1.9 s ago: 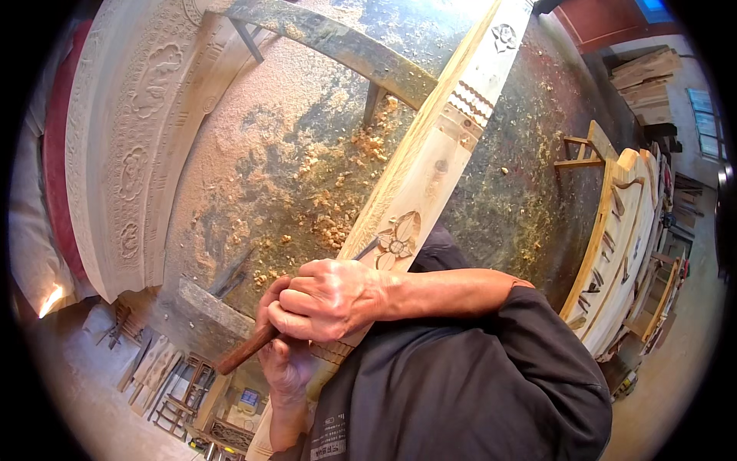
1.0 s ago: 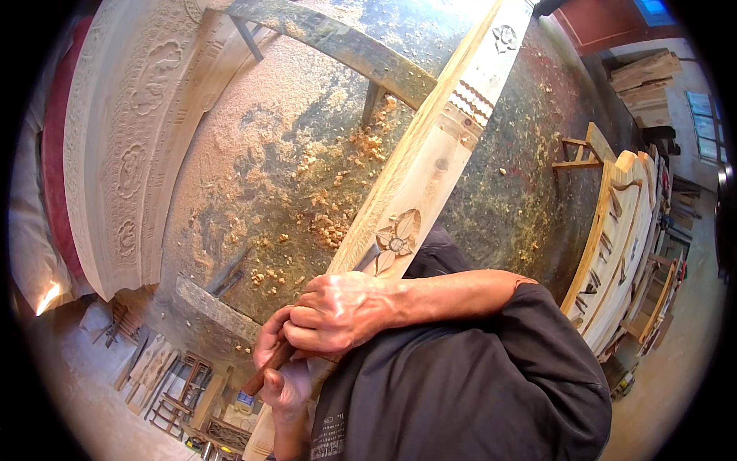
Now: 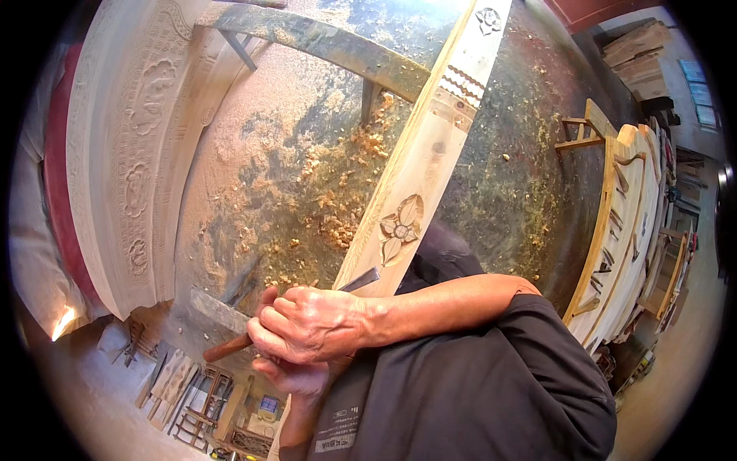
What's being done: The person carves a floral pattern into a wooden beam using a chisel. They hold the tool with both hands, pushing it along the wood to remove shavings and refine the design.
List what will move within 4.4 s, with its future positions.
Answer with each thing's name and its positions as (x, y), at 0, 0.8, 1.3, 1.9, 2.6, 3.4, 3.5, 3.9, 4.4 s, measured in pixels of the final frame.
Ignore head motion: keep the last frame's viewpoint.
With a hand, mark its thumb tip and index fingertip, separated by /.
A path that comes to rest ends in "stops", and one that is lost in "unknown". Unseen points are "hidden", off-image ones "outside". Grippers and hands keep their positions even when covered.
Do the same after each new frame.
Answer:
wood-handled chisel: (290, 317) (308, 358) (404, 313) (315, 296) (298, 307) (294, 302) (291, 302) (290, 296) (280, 292)
left hand: (247, 364)/(259, 293) (339, 348)/(313, 310) (388, 333)/(388, 327) (181, 314)/(210, 306) (212, 350)/(250, 300) (205, 347)/(239, 289) (204, 349)/(235, 288) (200, 343)/(227, 271) (159, 351)/(209, 259)
right hand: (284, 346)/(262, 322) (301, 369)/(288, 344) (408, 295)/(352, 301) (293, 334)/(287, 322) (288, 324)/(262, 308) (281, 322)/(252, 304) (280, 322)/(255, 305) (269, 317)/(265, 301) (259, 313)/(258, 290)

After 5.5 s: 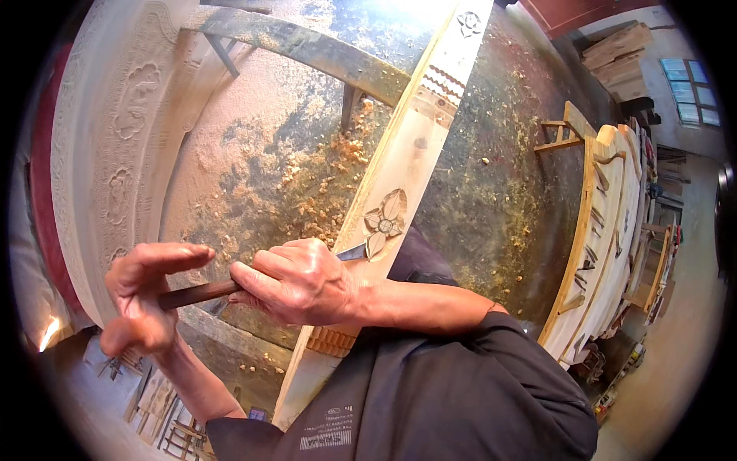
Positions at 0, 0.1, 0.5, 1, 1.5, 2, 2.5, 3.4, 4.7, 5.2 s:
wood-handled chisel: (265, 280) (264, 285) (265, 281) (268, 295) (267, 294) (264, 278) (265, 256) (269, 288) (262, 241) (272, 198)
left hand: (96, 353)/(174, 249) (77, 358)/(145, 245) (63, 356)/(131, 228) (140, 348)/(211, 282) (144, 347)/(214, 284) (148, 302)/(211, 269) (148, 252)/(217, 231) (137, 339)/(205, 278) (134, 217)/(203, 213) (212, 80)/(216, 150)
right hand: (246, 303)/(243, 272) (242, 303)/(240, 274) (245, 298)/(237, 267) (244, 318)/(243, 294) (244, 312)/(253, 297) (237, 296)/(245, 277) (238, 270)/(243, 246) (248, 310)/(256, 291) (232, 254)/(237, 232) (245, 205)/(255, 182)

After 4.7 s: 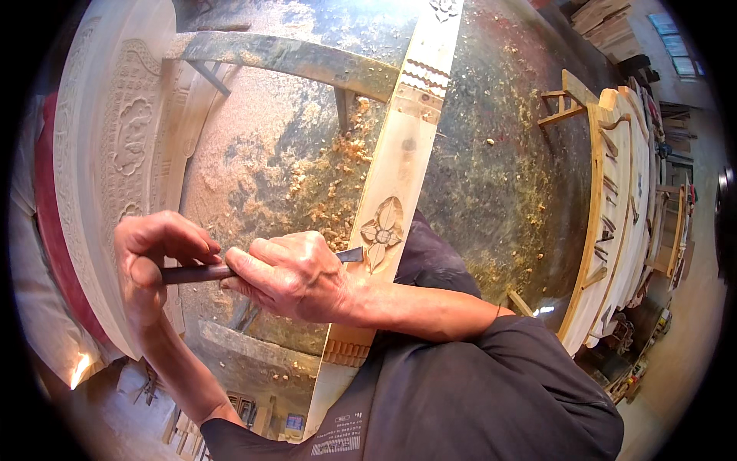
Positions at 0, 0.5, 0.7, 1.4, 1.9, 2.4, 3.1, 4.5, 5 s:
wood-handled chisel: (260, 267) (262, 225) (268, 205) (332, 391) (337, 391) (314, 362) (287, 326) (278, 310) (273, 320)
left hand: (130, 275)/(201, 247) (173, 131)/(201, 187) (206, 70)/(216, 145) (330, 290)/(315, 270) (350, 236)/(338, 242) (190, 340)/(257, 314) (165, 389)/(230, 313) (332, 350)/(291, 289) (328, 371)/(286, 291)
right hand: (236, 280)/(237, 259) (241, 232)/(246, 209) (249, 209)/(259, 186) (332, 403)/(304, 396) (331, 394)/(309, 385) (314, 378)/(283, 364) (267, 350)/(268, 330) (256, 335)/(257, 310) (255, 345)/(254, 320)

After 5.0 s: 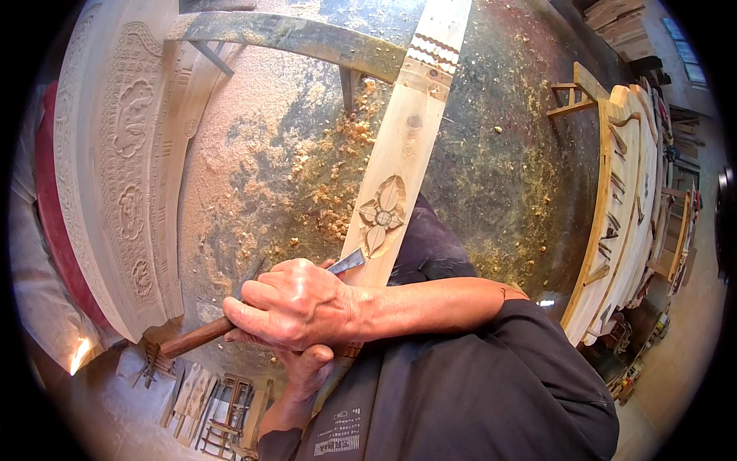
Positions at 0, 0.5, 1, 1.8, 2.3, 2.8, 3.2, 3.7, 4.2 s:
wood-handled chisel: (263, 305) (263, 299) (266, 295) (271, 308) (270, 300) (267, 290) (275, 306) stops
left hand: (318, 363)/(279, 275) (325, 347)/(283, 279) (327, 342)/(286, 271) (275, 368)/(284, 288) (281, 354)/(278, 282) (287, 339)/(280, 276) (289, 367)/(277, 299) (283, 362)/(274, 296) (294, 357)/(268, 293)
right hand: (243, 331)/(243, 305) (245, 323)/(247, 301) (247, 315)/(242, 292) (253, 329)/(242, 308) (253, 325)/(259, 307) (255, 311)/(258, 294) (259, 338)/(239, 308) (260, 328)/(245, 304) (253, 327)/(247, 304)

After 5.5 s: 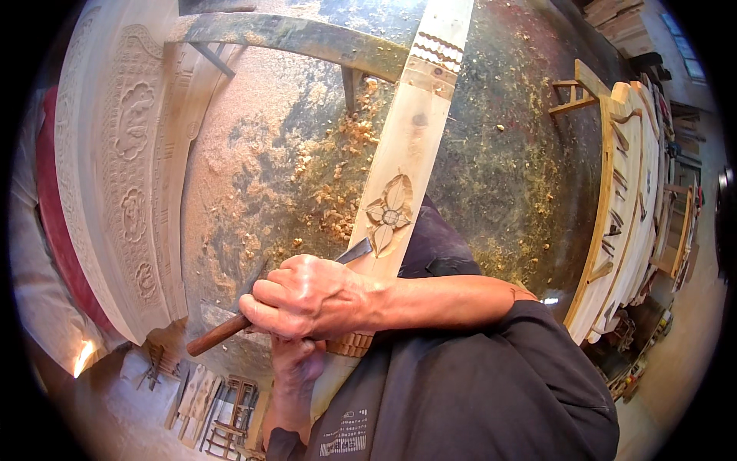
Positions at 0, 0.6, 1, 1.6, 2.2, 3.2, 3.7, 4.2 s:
wood-handled chisel: (280, 298) (275, 300) (269, 299) (275, 284) (258, 261) (258, 275) stops
left hand: (303, 346)/(284, 289) (295, 350)/(284, 289) (296, 351)/(275, 288) (276, 342)/(281, 277) (277, 322)/(270, 256) (249, 335)/(250, 269) (281, 336)/(261, 272) (294, 336)/(259, 269)
right hand: (273, 317)/(263, 300) (268, 318)/(257, 300) (260, 316)/(252, 297) (259, 298)/(247, 275) (236, 276)/(247, 262) (248, 293)/(228, 262) (251, 300)/(234, 273) (247, 298)/(234, 269)

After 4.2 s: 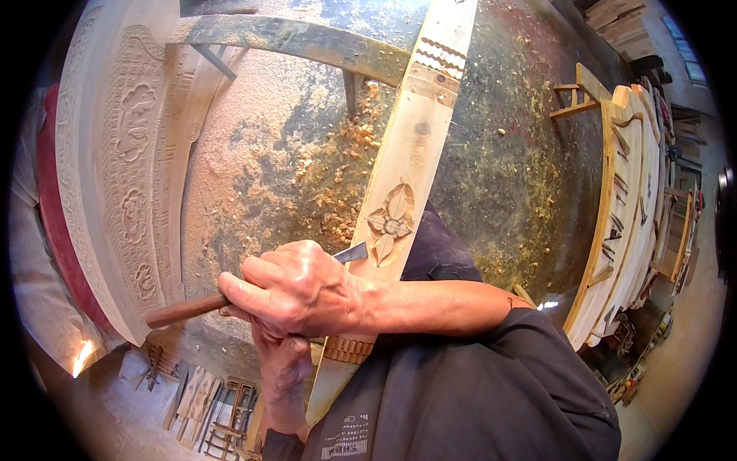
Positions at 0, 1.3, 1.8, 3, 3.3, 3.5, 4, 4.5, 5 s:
wood-handled chisel: (258, 287) (274, 306) (267, 305) (267, 301) (276, 294) (274, 294) (289, 320) (314, 331) (330, 329)
left hand: (295, 344)/(260, 275) (286, 360)/(270, 301) (303, 361)/(267, 291) (309, 352)/(277, 288) (311, 342)/(281, 286) (306, 350)/(272, 296) (275, 389)/(275, 311) (221, 424)/(260, 350) (257, 422)/(296, 340)
right hand: (248, 306)/(235, 277) (263, 325)/(257, 308) (265, 324)/(245, 299) (266, 319)/(267, 304) (270, 311)/(250, 288) (260, 311)/(245, 288) (281, 355)/(246, 326) (319, 369)/(314, 354) (326, 375)/(325, 354)

